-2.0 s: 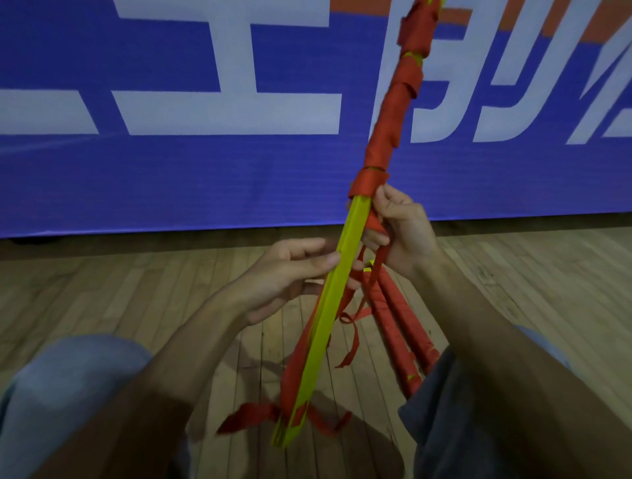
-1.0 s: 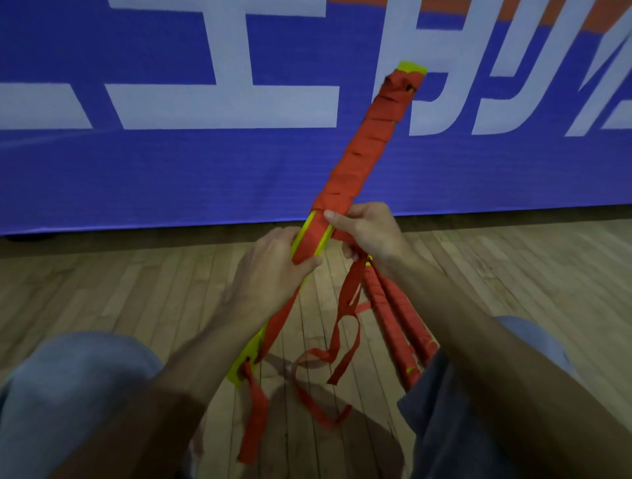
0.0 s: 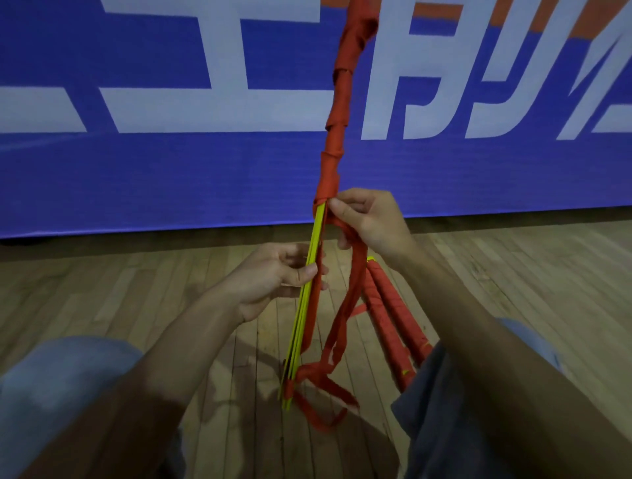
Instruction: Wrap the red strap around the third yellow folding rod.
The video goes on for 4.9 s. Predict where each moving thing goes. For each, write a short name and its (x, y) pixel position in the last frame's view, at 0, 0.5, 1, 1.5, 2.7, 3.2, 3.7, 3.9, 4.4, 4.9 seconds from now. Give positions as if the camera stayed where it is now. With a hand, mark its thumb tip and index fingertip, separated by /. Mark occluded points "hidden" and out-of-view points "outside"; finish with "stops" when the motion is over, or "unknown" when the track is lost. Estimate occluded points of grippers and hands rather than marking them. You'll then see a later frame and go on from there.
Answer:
yellow folding rod with red strap: (323, 202) (317, 212) (340, 200) (330, 195) (349, 197) (314, 205) (322, 220) (307, 230) (283, 231) (268, 242)
left hand: (320, 272)/(326, 260) (321, 275)/(291, 254) (316, 246)/(333, 249) (327, 285)/(330, 263) (332, 259)/(351, 258) (324, 263)/(321, 250) (310, 237)/(307, 255) (266, 202)/(279, 200) (272, 211)/(283, 190) (277, 218)/(237, 206)
right hand: (330, 203)/(325, 209) (315, 215)/(317, 225) (349, 191)/(336, 193) (340, 186)/(331, 203) (353, 190)/(338, 197) (331, 199)/(320, 217) (323, 219)/(322, 224) (311, 235)/(305, 237) (292, 258)/(287, 268) (273, 279)/(278, 278)

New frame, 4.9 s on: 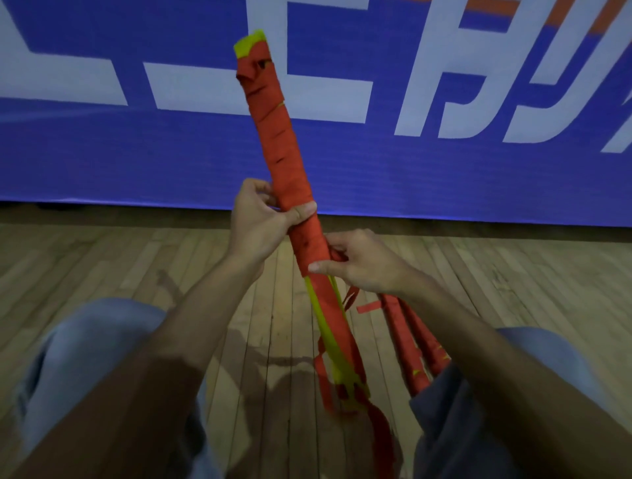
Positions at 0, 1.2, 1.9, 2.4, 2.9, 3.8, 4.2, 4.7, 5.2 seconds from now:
yellow folding rod with red strap: (304, 227) (306, 220) (318, 215) (315, 214) (302, 216) (323, 208) (306, 211) (283, 204) (313, 180)
left hand: (315, 204)/(277, 189) (302, 183)/(311, 172) (299, 175)/(301, 167) (303, 174)/(323, 163) (304, 190)/(302, 182) (303, 171)/(328, 167) (300, 185)/(309, 183) (293, 182)/(270, 178) (296, 173)/(296, 151)
right hand: (306, 264)/(309, 263) (325, 237)/(326, 246) (318, 245)/(325, 248) (321, 252)/(322, 263) (324, 251)/(315, 259) (334, 247)/(328, 248) (321, 246)/(312, 254) (299, 263)/(317, 271) (325, 245)/(325, 244)

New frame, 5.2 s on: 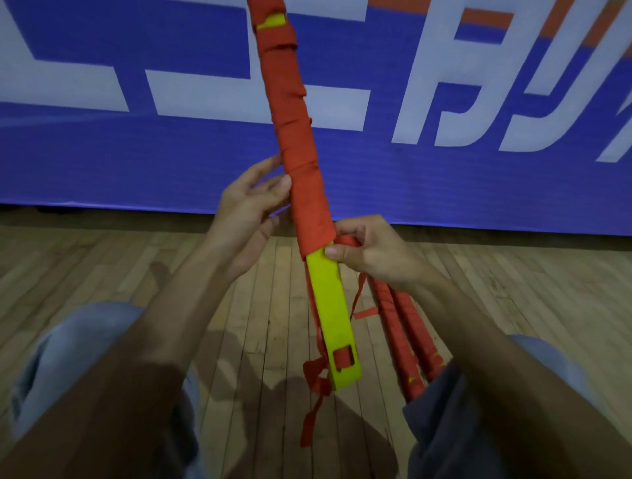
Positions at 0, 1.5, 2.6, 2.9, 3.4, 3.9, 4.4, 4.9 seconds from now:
yellow folding rod with red strap: (306, 188) (309, 180) (281, 202) (303, 181) (301, 179) (288, 181) (295, 167) (303, 164)
left hand: (289, 180)/(290, 159) (298, 179)/(318, 171) (302, 196)/(282, 190) (289, 179)/(292, 168) (309, 194)/(322, 185) (318, 206)/(294, 191) (295, 187)/(288, 183) (298, 181)/(315, 168)
right hand: (318, 251)/(318, 250) (324, 251)/(315, 255) (296, 269)/(304, 278) (320, 245)/(321, 260) (316, 262)/(317, 273) (318, 254)/(307, 258) (316, 247)/(310, 248) (319, 244)/(313, 248)

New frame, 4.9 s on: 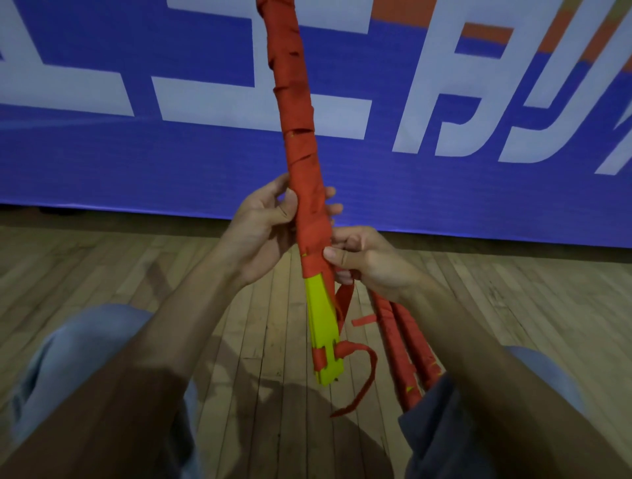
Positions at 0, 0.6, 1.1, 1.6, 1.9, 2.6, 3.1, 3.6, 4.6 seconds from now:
yellow folding rod with red strap: (304, 173) (270, 191) (298, 175) (306, 172) (280, 168) (301, 159) (295, 163) (264, 166) (299, 162)
left hand: (299, 190)/(316, 177) (281, 197)/(272, 185) (287, 182)/(286, 167) (299, 191)/(310, 182) (294, 199)/(280, 178) (296, 196)/(284, 165) (319, 202)/(320, 182) (288, 204)/(286, 192) (312, 209)/(319, 193)
right hand: (318, 252)/(312, 255) (292, 259)/(310, 270) (320, 251)/(314, 262) (307, 270)/(309, 277) (310, 253)/(303, 268) (322, 261)/(312, 255) (317, 268)/(313, 270) (302, 274)/(306, 277) (312, 286)/(310, 289)

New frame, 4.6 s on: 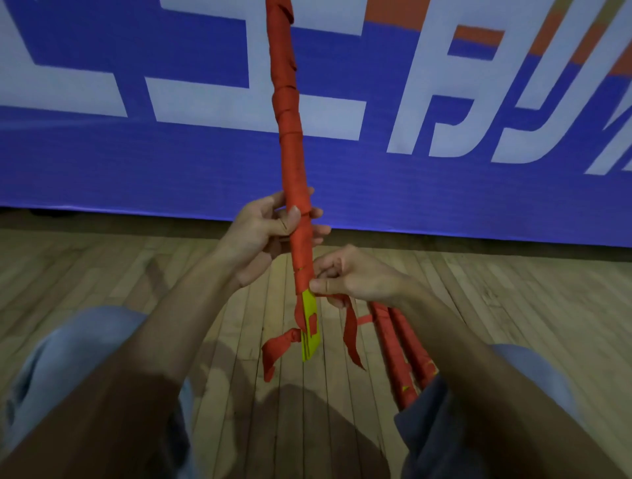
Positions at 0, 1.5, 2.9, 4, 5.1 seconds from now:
yellow folding rod with red strap: (293, 163) (280, 159) (288, 158) (294, 159) (340, 181)
left hand: (306, 210)/(313, 194) (303, 218)/(305, 201) (311, 221)/(322, 188) (312, 231)/(299, 207) (341, 231)/(322, 208)
right hand: (307, 287)/(304, 289) (309, 285)/(304, 283) (313, 290)/(313, 290) (321, 281)/(316, 280) (337, 285)/(330, 268)

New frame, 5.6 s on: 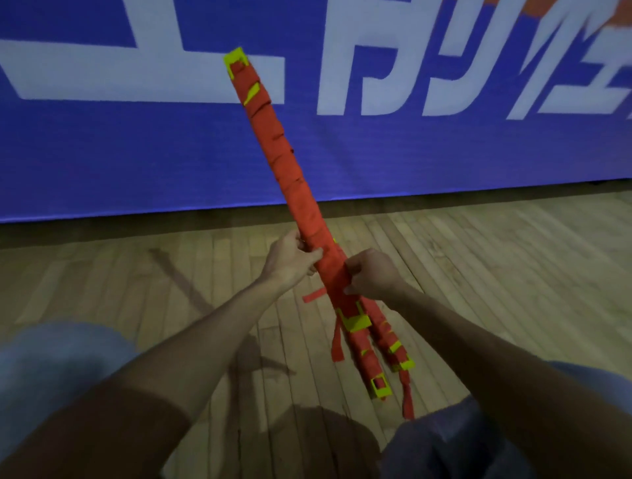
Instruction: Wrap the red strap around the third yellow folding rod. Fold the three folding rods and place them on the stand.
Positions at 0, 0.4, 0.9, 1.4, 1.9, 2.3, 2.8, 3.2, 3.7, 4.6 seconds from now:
yellow folding rod with red strap: (298, 196) (347, 260) (347, 303) (346, 302) (339, 311) (316, 319) (267, 229) (226, 69) outside hidden
yellow folding rod wrapped in red strap: (353, 331) (353, 331) (353, 331) (353, 331) (336, 320) (309, 322) (250, 233) (190, 56) outside hidden
yellow folding rod wrapped in red strap: (373, 316) (373, 316) (373, 316) (363, 295) (354, 312) (331, 320) (290, 231) (252, 104) outside hidden
left hand: (322, 250)/(315, 244) (358, 281)/(340, 274) (360, 330)/(349, 328) (356, 311)/(336, 311) (342, 303)/(334, 302) (316, 316)/(311, 315) (272, 231)/(269, 217) (235, 82)/(225, 65) outside unknown
right hand: (345, 291)/(341, 279) (369, 308)/(365, 297) (379, 353)/(373, 352) (376, 311)/(379, 310) (354, 302)/(355, 309) (320, 298)/(328, 304) (261, 194)/(279, 201) (226, 41)/(248, 37) outside unknown

